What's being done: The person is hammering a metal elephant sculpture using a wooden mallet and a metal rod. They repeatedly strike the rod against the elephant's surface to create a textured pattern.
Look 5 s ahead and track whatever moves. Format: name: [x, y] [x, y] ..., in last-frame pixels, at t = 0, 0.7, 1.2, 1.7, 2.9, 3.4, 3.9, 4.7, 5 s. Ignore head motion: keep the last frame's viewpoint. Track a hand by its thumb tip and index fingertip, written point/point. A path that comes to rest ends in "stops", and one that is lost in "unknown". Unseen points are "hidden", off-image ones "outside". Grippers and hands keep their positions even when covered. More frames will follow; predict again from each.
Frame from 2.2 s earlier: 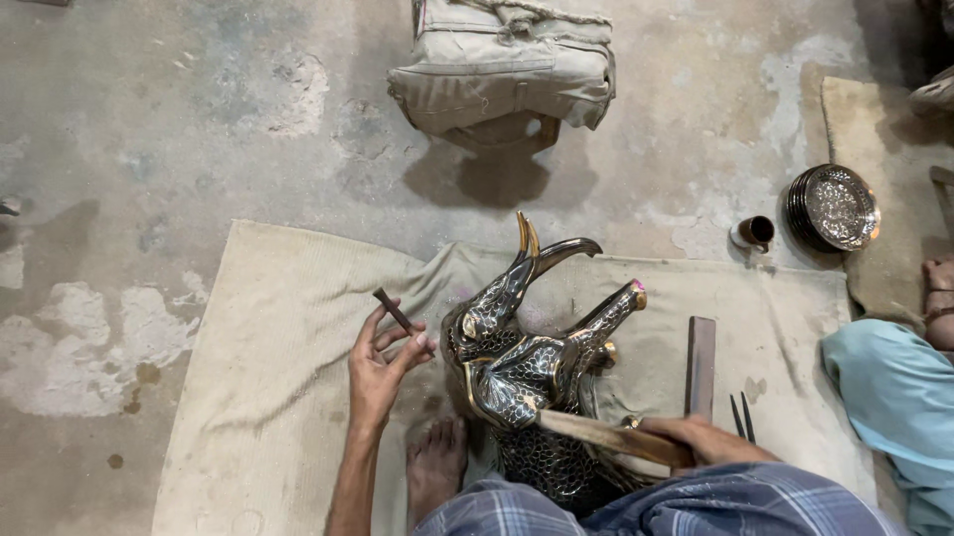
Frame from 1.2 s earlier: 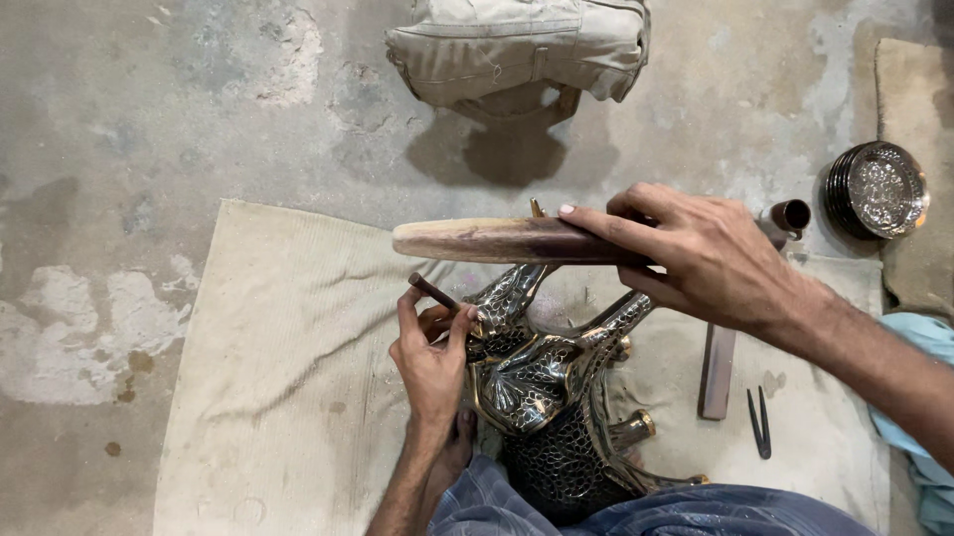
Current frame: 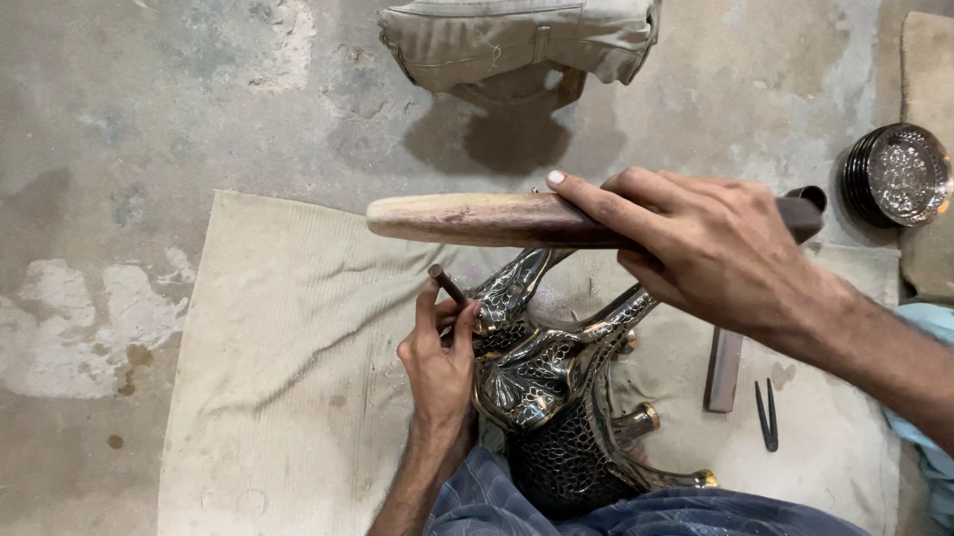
long wooden mallet stick: [593, 220] [601, 231] [567, 217] [573, 219] [580, 227] [594, 228] [614, 238] [650, 239] [629, 241]
right hand: [619, 253]/[564, 180] [620, 241]/[557, 196] [612, 260]/[567, 173] [616, 261]/[568, 177] [619, 263]/[574, 188] [625, 265]/[582, 189] [634, 250]/[582, 201] [655, 245]/[585, 212] [643, 249]/[591, 205]

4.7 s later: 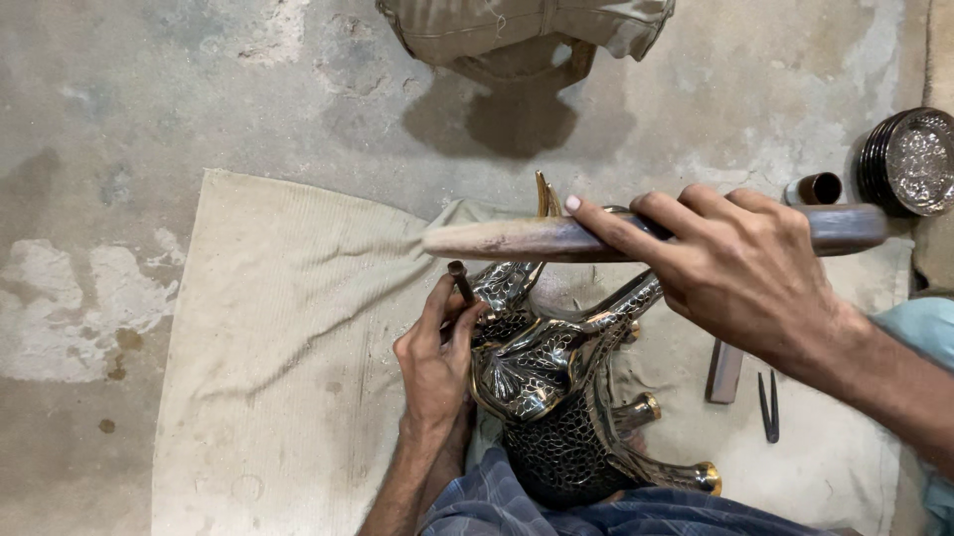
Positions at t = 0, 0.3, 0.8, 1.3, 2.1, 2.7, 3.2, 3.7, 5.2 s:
long wooden mallet stick: [653, 237] [631, 237] [625, 241] [622, 242] [615, 234] [618, 254] [633, 269] [644, 270] [637, 266]
short dark metal rod chisel: [465, 287] [465, 289] [467, 291] [471, 291] [473, 290] [478, 298] [481, 306] [480, 304] [482, 258]
left hand: [469, 312]/[451, 272] [469, 313]/[454, 275] [472, 316]/[460, 275] [471, 317]/[458, 275] [475, 317]/[462, 278] [474, 320]/[471, 282] [480, 325]/[476, 297] [476, 327]/[474, 295] [472, 290]/[484, 241]
right hand: [657, 242]/[586, 207] [645, 245]/[593, 199] [644, 253]/[594, 202] [642, 264]/[607, 200] [645, 277]/[620, 195] [654, 282]/[622, 214] [658, 292]/[640, 226] [666, 283]/[635, 230] [661, 310]/[639, 240]

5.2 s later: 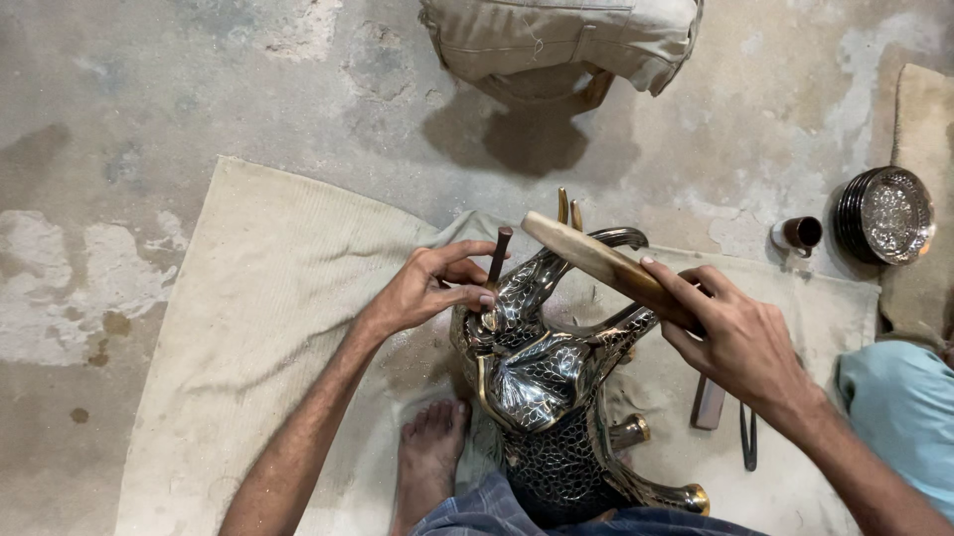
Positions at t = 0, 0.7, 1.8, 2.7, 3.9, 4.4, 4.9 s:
long wooden mallet stick: [644, 284] [670, 261] [666, 250] [665, 239] [652, 232] [650, 244] [643, 239]
short dark metal rod chisel: [496, 266] [503, 274] [496, 271] [493, 272] [480, 286] stops
left hand: [485, 297]/[498, 250] [485, 300]/[505, 258] [483, 300]/[496, 255] [482, 301]/[492, 258] [477, 308]/[481, 269] stops
right hand: [665, 327]/[648, 259] [674, 287]/[645, 228] [676, 284]/[652, 210] [679, 279]/[655, 205] [666, 280]/[656, 193] [667, 269]/[645, 201] [657, 265]/[635, 201]

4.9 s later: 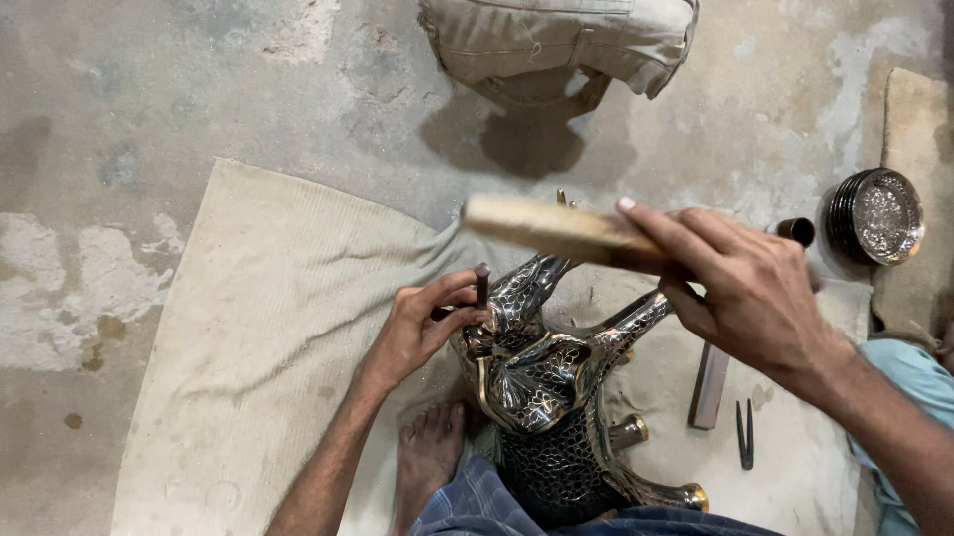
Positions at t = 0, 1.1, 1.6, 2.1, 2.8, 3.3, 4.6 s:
long wooden mallet stick: [641, 246] [658, 267] [657, 265] [660, 265] [669, 276] [649, 272] [642, 292]
left hand: [475, 317]/[482, 272] [476, 322]/[484, 288] [476, 323]/[478, 278] [475, 320]/[483, 287] [477, 325]/[479, 295] [474, 326]/[475, 291] [480, 333]/[483, 308]
right hand: [655, 271]/[633, 208] [659, 275]/[622, 241] [658, 279]/[634, 230] [666, 270]/[624, 237] [679, 282]/[617, 254] [656, 291]/[637, 233] [657, 298]/[626, 248]

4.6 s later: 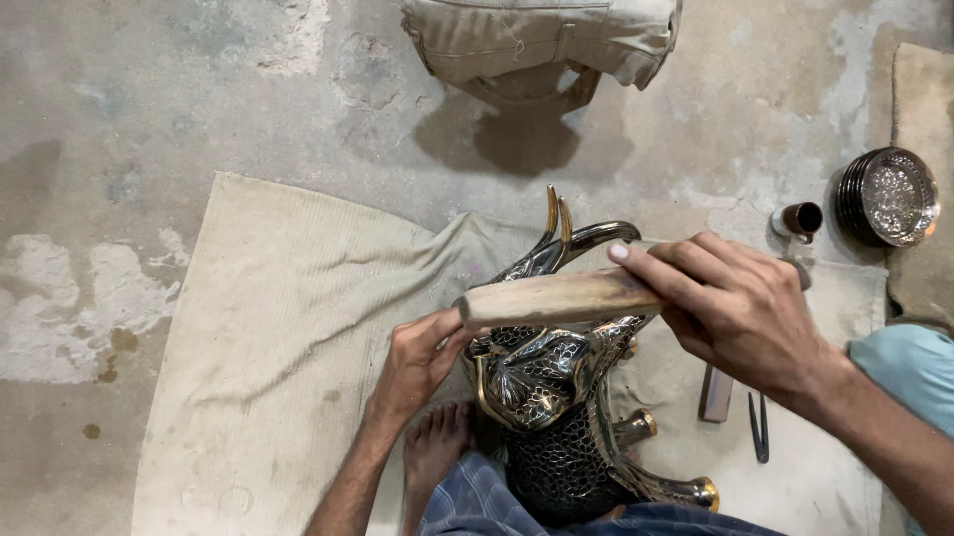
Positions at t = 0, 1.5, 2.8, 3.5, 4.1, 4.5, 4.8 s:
long wooden mallet stick: [634, 292] [656, 291] [663, 293] [651, 296] [653, 290] [678, 296] [681, 287]
right hand: [651, 297]/[614, 248] [665, 281]/[613, 257] [674, 291]/[617, 265] [660, 293]/[629, 253] [660, 296]/[628, 249] [675, 291]/[623, 265] [688, 283]/[620, 255]

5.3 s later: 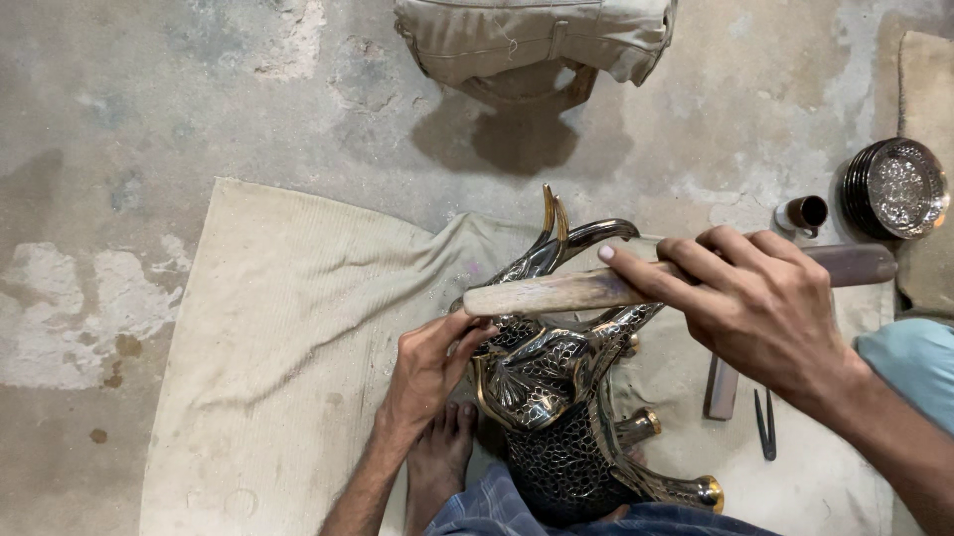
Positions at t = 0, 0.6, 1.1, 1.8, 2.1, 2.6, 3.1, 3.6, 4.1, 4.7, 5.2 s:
long wooden mallet stick: [678, 283] [664, 294] [679, 302] [646, 323] [672, 315] [671, 326] [653, 336] [675, 308] [673, 294] [678, 269] [670, 265]
short dark metal rod chisel: [459, 312] [423, 305] [520, 259] [545, 270] [547, 272] [550, 279] [540, 271] [531, 266] [528, 266] [522, 258] [511, 253]
left hand: [486, 335]/[486, 310] [446, 308]/[432, 285] [504, 300]/[517, 252] [515, 308]/[542, 268] [516, 308]/[543, 266] [515, 308]/[544, 273] [510, 307]/[536, 267] [514, 304]/[533, 257] [513, 306]/[532, 260] [511, 298]/[523, 247] [504, 298]/[507, 246]
right hand: [689, 282]/[623, 255] [684, 326]/[669, 255] [661, 361]/[683, 299] [647, 372]/[660, 316] [659, 362]/[685, 297] [663, 373]/[680, 303] [656, 374]/[663, 309] [668, 345]/[673, 276] [681, 335]/[677, 267] [681, 316]/[683, 241] [643, 291]/[627, 212]

